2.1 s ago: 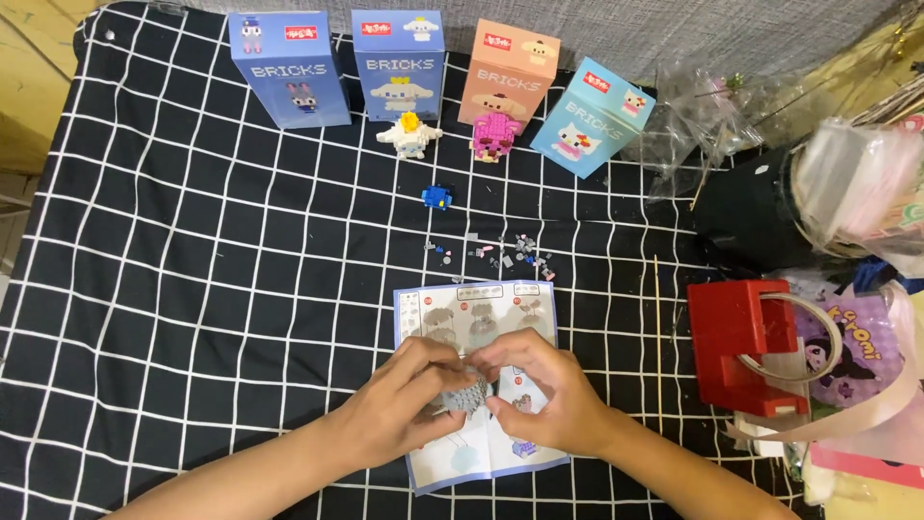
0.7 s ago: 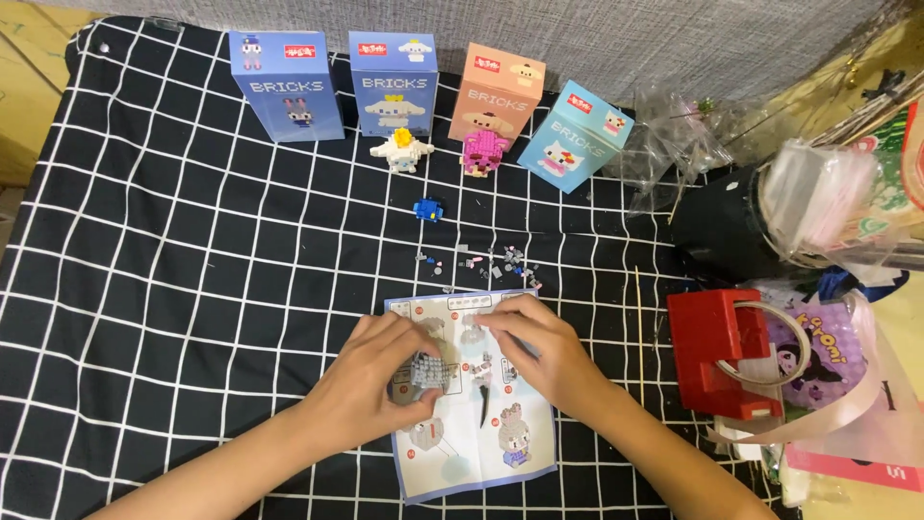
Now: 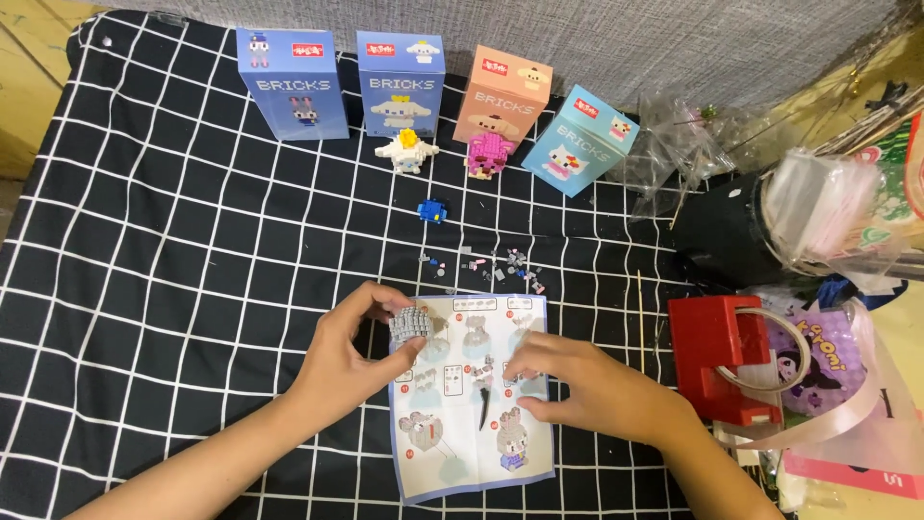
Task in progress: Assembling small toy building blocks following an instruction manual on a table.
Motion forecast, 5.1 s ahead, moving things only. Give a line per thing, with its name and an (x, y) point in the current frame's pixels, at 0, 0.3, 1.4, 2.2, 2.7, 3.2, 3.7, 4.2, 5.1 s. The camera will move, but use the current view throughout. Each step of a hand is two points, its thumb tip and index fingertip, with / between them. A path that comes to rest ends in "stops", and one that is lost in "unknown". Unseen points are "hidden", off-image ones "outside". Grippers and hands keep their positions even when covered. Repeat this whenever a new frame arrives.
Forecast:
gray partly built block model: (410, 326) (418, 334) (445, 376) stops
tiny gray brick piece: hidden (506, 377) (475, 415) (474, 376) (469, 385) (471, 390) (472, 406) (472, 406) (474, 416)
left hand: (419, 343)/(410, 308) (427, 353)/(419, 317) (464, 425)/(472, 417) (457, 395)/(460, 385) (460, 394)/(463, 390) (464, 407)/(472, 382) (462, 414)/(470, 400) (461, 410)/(469, 403) (466, 430)/(471, 421)
right hand: (521, 398)/(504, 388) (513, 389)/(496, 382) (477, 429)/(486, 412) (488, 379)/(482, 364) (477, 395)/(471, 380) (478, 394)/(474, 383) (474, 402)/(477, 411) (475, 404)/(470, 407) (479, 417)/(475, 407)

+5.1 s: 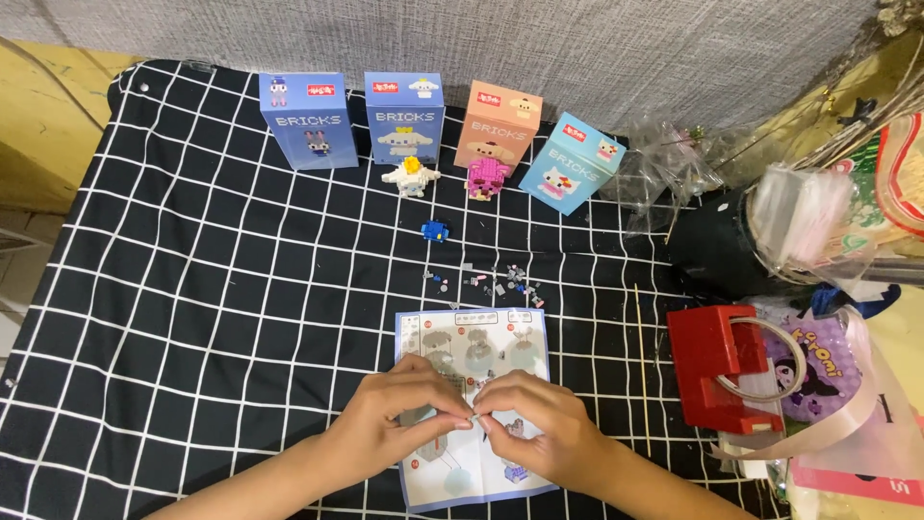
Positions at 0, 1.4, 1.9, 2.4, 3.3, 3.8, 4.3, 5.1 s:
tiny gray brick piece: (474, 419) (474, 411) (471, 420) (477, 410) (485, 394) (497, 384) stops
left hand: (466, 431)/(471, 423) (466, 417)/(471, 410) (467, 419)/(455, 415) (461, 419)/(446, 430) (437, 367)/(459, 343) (440, 430)/(463, 356) (455, 419)/(469, 379) (454, 422)/(456, 377)
right hand: (479, 421)/(475, 411) (482, 420)/(474, 404) (475, 427)/(478, 419) (483, 429)/(474, 420) (490, 403)/(487, 394) (498, 397)/(509, 398) (501, 389)/(492, 379) (507, 384)/(494, 376)

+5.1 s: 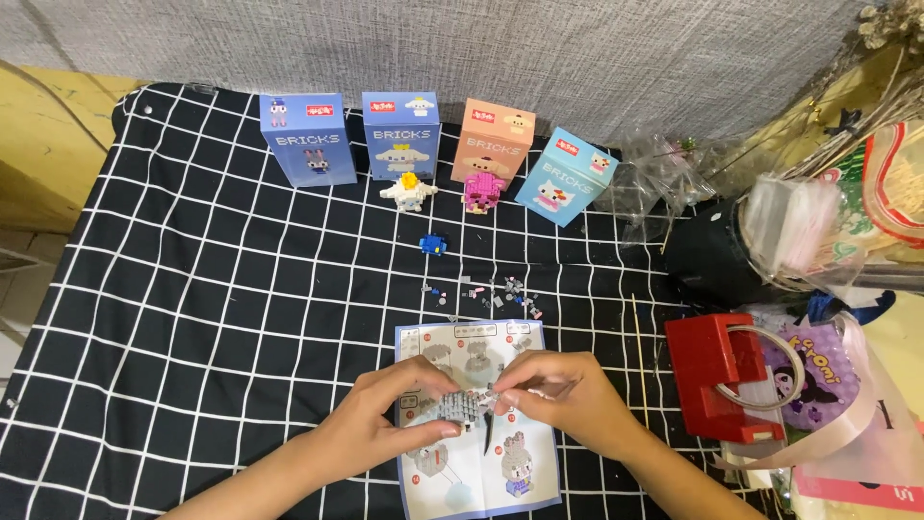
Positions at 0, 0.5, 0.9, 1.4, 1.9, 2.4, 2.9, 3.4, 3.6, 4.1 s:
tiny gray brick piece: (492, 396) (482, 410) (477, 416) hidden hidden hidden hidden hidden hidden hidden
left hand: (453, 437)/(455, 391) (462, 448)/(468, 411) (465, 449)/(468, 418) (456, 446)/(460, 421) (454, 444)/(450, 431) (454, 439)/(453, 430) (428, 425)/(450, 436) (459, 438)/(442, 433) (460, 443)/(462, 414) (458, 441)/(463, 410)
right hand: (506, 397)/(492, 390) (489, 417)/(484, 408) (483, 429)/(482, 418) (478, 436)/(483, 441) (482, 433)/(474, 438) (476, 438)/(478, 440) (476, 434)/(473, 413) (475, 436)/(471, 420) (476, 431)/(475, 421) (478, 429)/(476, 407)

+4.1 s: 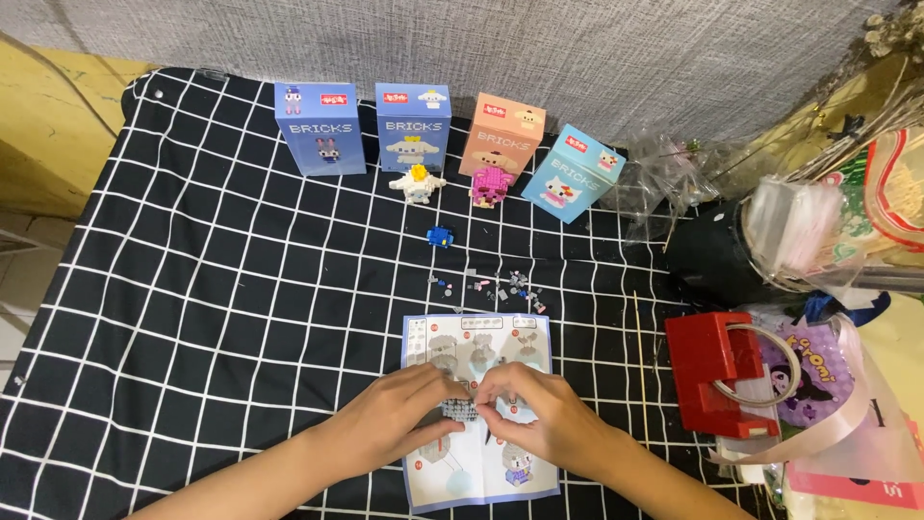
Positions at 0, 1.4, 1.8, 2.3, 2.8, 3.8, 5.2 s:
gray partly built block model: (459, 409) (458, 413) (456, 410) (456, 411) (464, 412) (464, 420) (426, 405)
left hand: (464, 430)/(468, 399) (464, 434)/(469, 406) (462, 431)/(465, 404) (464, 432)/(465, 404) (466, 442)/(468, 401) (459, 425)/(487, 374) (408, 382)/(457, 377)
right hand: (483, 418)/(482, 397) (478, 420)/(475, 404) (474, 419)/(476, 408) (473, 425)/(473, 400) (486, 418)/(488, 402) (507, 437)/(493, 423) (455, 412)/(453, 402)

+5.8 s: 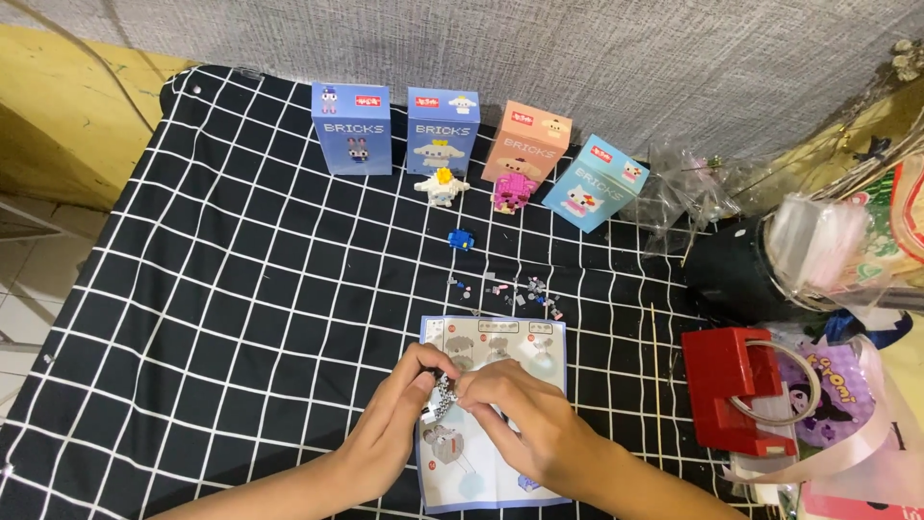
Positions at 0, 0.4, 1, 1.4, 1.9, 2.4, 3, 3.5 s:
left hand: (423, 372)/(457, 379) (421, 372)/(453, 378) (430, 392)/(457, 382) stops
right hand: (467, 404)/(463, 402) (467, 404)/(470, 383) (467, 403)/(486, 376) (469, 409)/(492, 393) (470, 409)/(500, 400) (468, 408)/(497, 402) (471, 402)/(507, 382) (471, 409)/(502, 397)

